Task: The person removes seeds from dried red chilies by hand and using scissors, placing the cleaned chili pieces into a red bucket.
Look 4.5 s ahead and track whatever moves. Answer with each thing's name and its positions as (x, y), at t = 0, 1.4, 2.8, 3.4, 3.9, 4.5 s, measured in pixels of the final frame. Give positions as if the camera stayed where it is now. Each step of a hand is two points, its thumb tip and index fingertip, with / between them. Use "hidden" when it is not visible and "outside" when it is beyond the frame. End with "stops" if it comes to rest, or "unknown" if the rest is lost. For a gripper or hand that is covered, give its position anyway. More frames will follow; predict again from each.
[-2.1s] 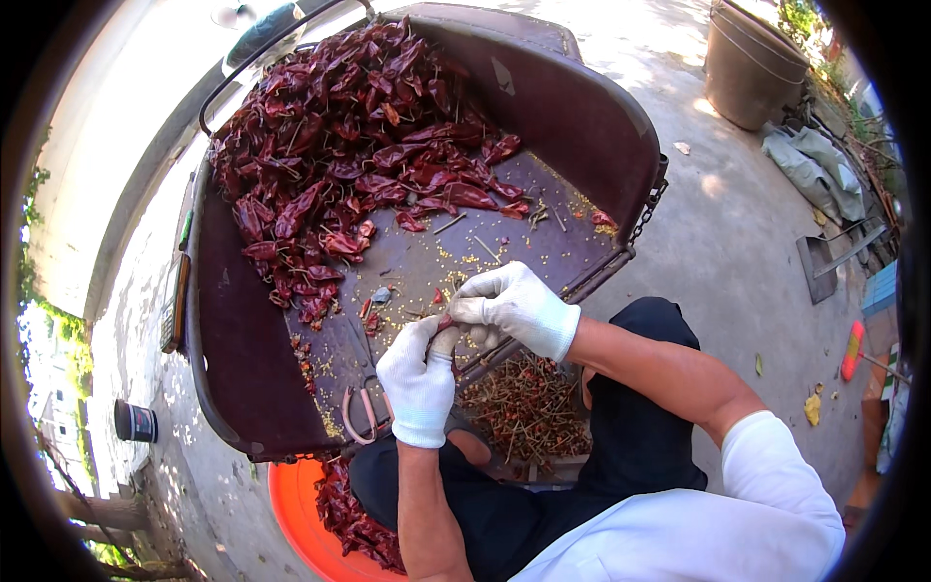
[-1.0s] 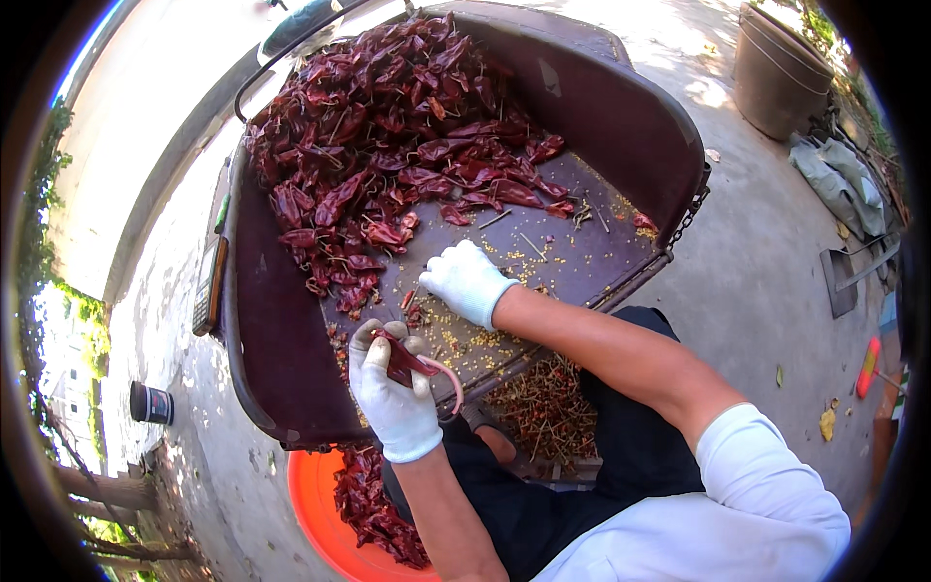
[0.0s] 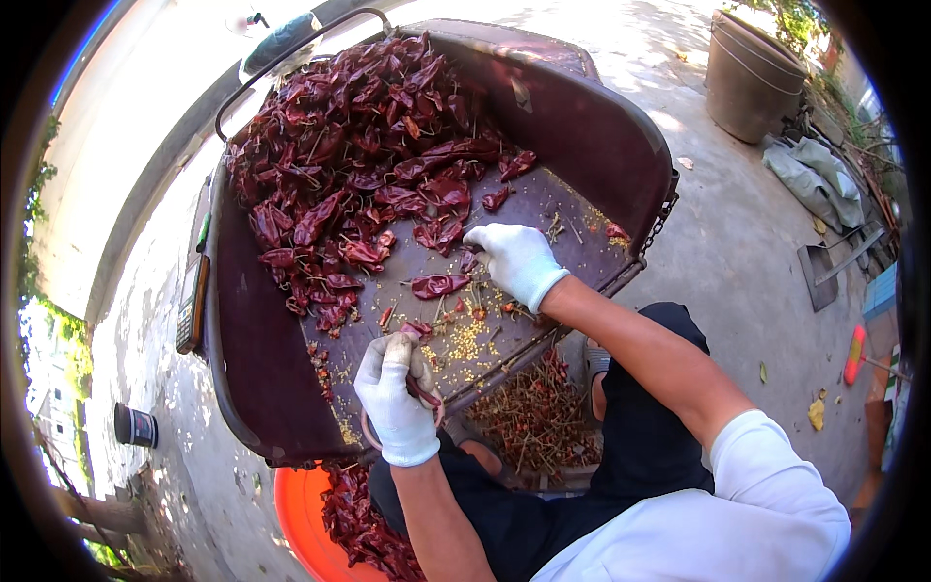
handful of dried red chilies: (420, 390) (443, 354) (439, 387) (431, 355) (421, 349) (415, 392)
small red chili piece: hidden (536, 237) (523, 237) (510, 264) (445, 326) hidden
left hand: (395, 339)/(411, 339) (464, 349)/(454, 339) (412, 338)/(442, 348) (450, 336)/(449, 331) (434, 328)/(436, 330) (377, 344)/(401, 348)
right hand: (482, 255)/(471, 240) (472, 340)/(459, 324) (537, 237)/(529, 227) (519, 256)/(513, 248) (457, 336)/(449, 316) (449, 287)/(447, 272)

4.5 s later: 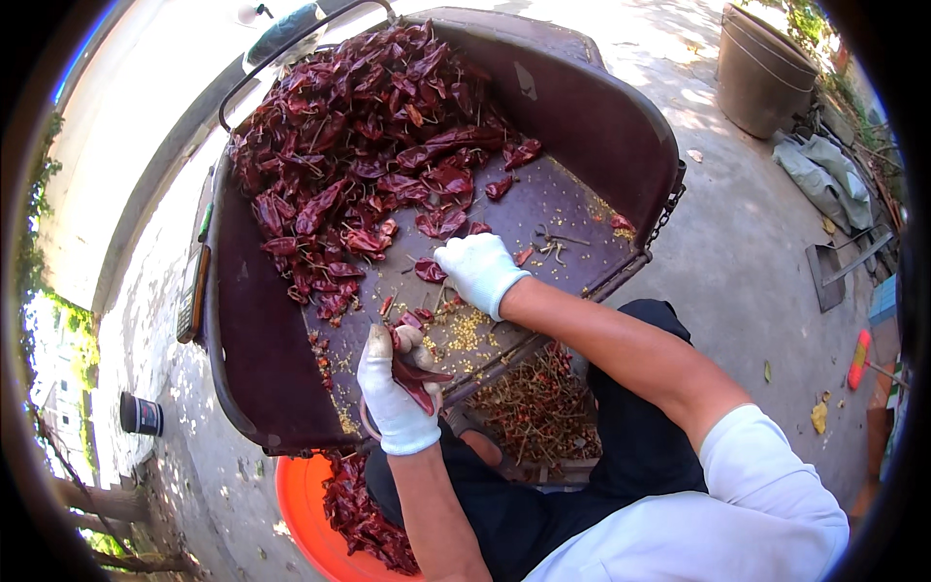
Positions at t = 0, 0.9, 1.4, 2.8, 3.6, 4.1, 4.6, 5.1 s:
handful of dried red chilies: (413, 381) (420, 338) (437, 338) (445, 367) (443, 343) (450, 350) (377, 393) (357, 482)
wide dried red chili: (431, 271) (424, 326) hidden hidden hidden hidden hidden hidden
short dried red chili: (479, 230) (479, 230) (479, 230) (485, 281) (454, 321) (458, 325) hidden hidden
left hand: (376, 332)/(400, 336) (437, 324)/(430, 316) (442, 338)/(437, 320) (426, 325)/(425, 316) (448, 330)/(442, 322) (449, 330)/(441, 330) (364, 385)/(358, 381) (351, 470)/(338, 467)
right hand: (452, 276)/(450, 260) (461, 337)/(453, 310) (448, 330)/(444, 308) (484, 274)/(485, 253) (465, 314)/(455, 299) (482, 225)/(476, 230) (497, 255)/(492, 250) (506, 271)/(500, 268)

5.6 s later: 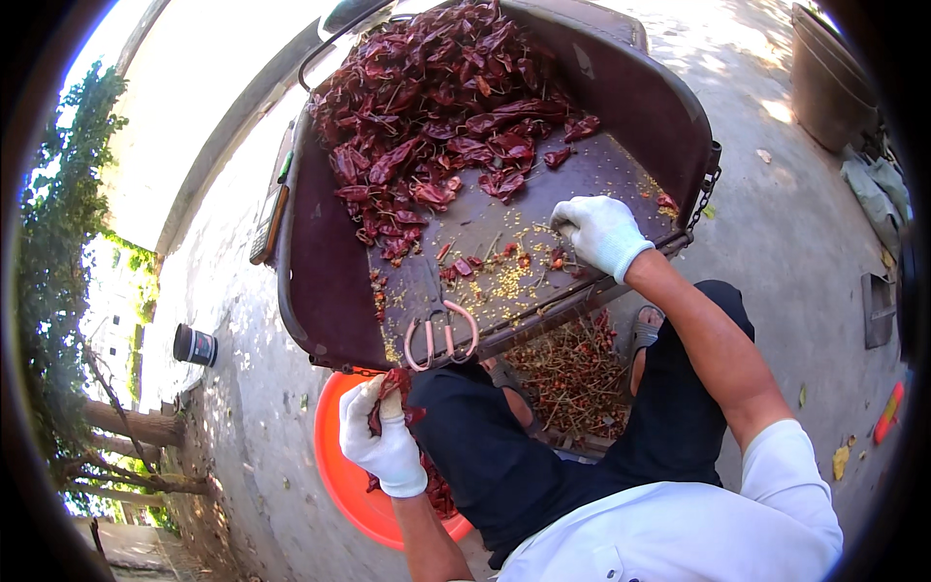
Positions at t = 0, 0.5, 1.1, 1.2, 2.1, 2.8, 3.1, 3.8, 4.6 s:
handful of dried red chilies: (394, 397) (469, 347) (492, 377) (493, 385) (494, 391) (491, 399) (483, 410) hidden hidden
left hand: (396, 385)/(384, 379) (469, 337)/(460, 332) (479, 352)/(475, 338) (485, 356)/(483, 347) (486, 359)/(483, 355) (494, 374)/(482, 361) (467, 383)/(466, 380) (433, 404)/(429, 394) (550, 370)/(544, 354)
right hand: (562, 224)/(558, 222) (491, 329)/(470, 316) (507, 334)/(496, 327) (507, 337)/(497, 330) (498, 357)/(493, 343) (495, 361)/(484, 352) (493, 383)/(478, 366) outside outside

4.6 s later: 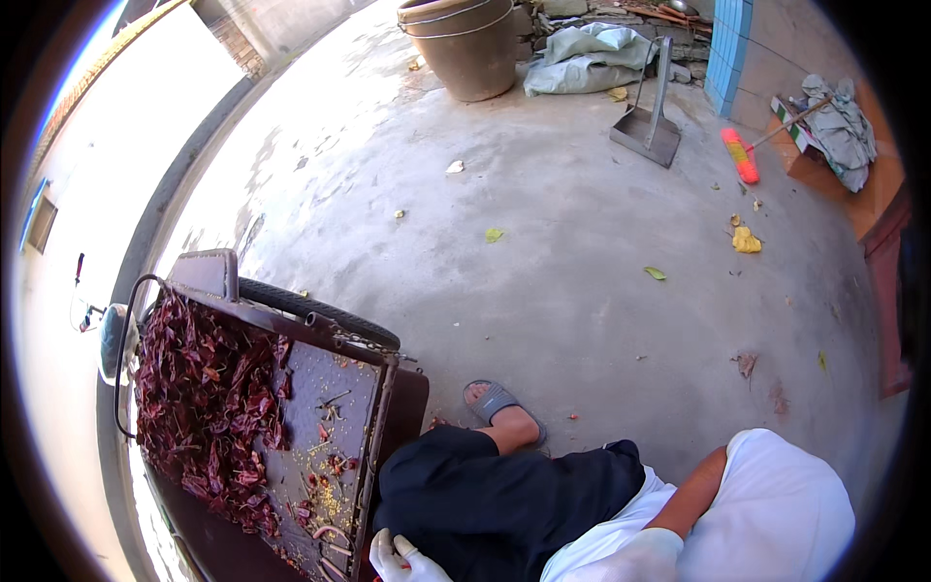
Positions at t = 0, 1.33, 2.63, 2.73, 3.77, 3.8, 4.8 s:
bunch of dried red chilies: hidden (230, 437) (275, 446) (284, 466) (293, 457) stops
slender dried red chili: hidden hidden hidden hidden (301, 547) (300, 550) outside
left hand: (397, 538)/(385, 532) (398, 547)/(391, 540) (346, 495)/(335, 492) (344, 495)/(334, 492) (287, 549)/(286, 535) (289, 551)/(287, 538) (388, 577)/(397, 563)
right hand: outside outside (277, 442)/(272, 425) (288, 454)/(284, 444) (317, 516)/(320, 513) (316, 512)/(320, 509) (353, 524)/(374, 543)

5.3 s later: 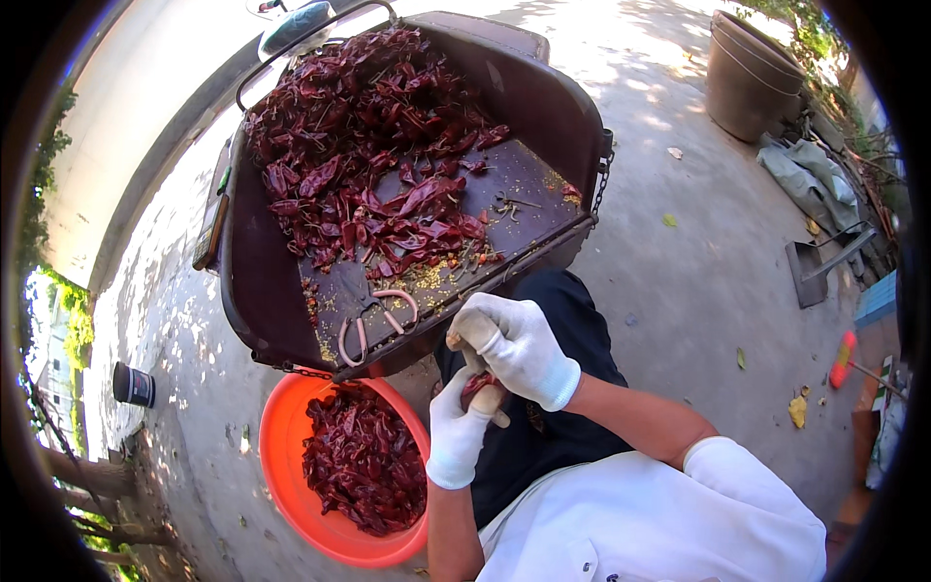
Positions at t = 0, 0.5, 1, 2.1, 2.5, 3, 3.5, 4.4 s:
slender dried red chili: (476, 387) (459, 386) (465, 394) (456, 389) (453, 395) hidden hidden hidden
long dried red chili: hidden hidden hidden (483, 365) (505, 399) (482, 382) (491, 393) (490, 401)
left hand: (492, 383)/(491, 369) (477, 380)/(458, 363) (482, 390)/(473, 382) (482, 382)/(438, 346) (475, 387)/(459, 355) (466, 394)/(459, 380) (478, 396)/(477, 392) (437, 385)/(448, 383)
right hand: (459, 315)/(458, 339) (478, 389)/(490, 364) (479, 373)/(477, 371) (494, 341)/(487, 344) (490, 365)/(467, 369) (486, 379)/(478, 370) (492, 380)/(484, 384) (493, 383)/(485, 389)

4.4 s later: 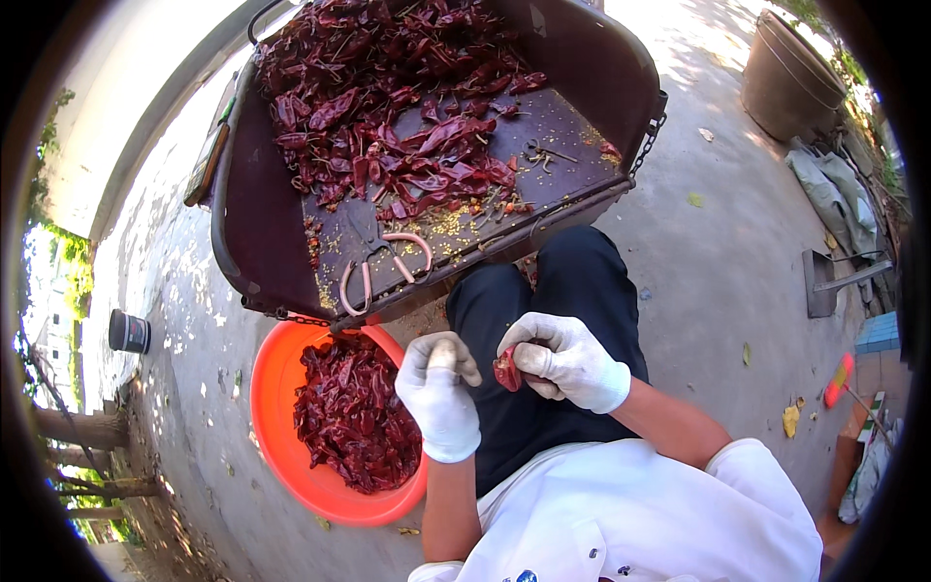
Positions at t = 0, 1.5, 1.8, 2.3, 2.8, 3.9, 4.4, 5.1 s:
long dried red chili: (508, 370) (451, 355) hidden hidden hidden hidden hidden hidden
tapered dried red chili: hidden hidden (500, 170) (504, 150) (465, 290) (470, 327) (420, 363) hidden
left hand: (448, 345)/(460, 344) (461, 363)/(449, 345) (359, 385)/(339, 369) (394, 340)/(389, 325) (477, 295)/(463, 276) (463, 320)/(469, 311) (417, 367)/(394, 324) (433, 354)/(429, 341)
right hand: (514, 349)/(503, 354) (453, 332)/(430, 311) (472, 245)/(468, 225) (517, 166)/(527, 160) (482, 332)/(492, 318) (526, 252)/(519, 278) (482, 189)/(487, 177) (470, 188)/(481, 181)

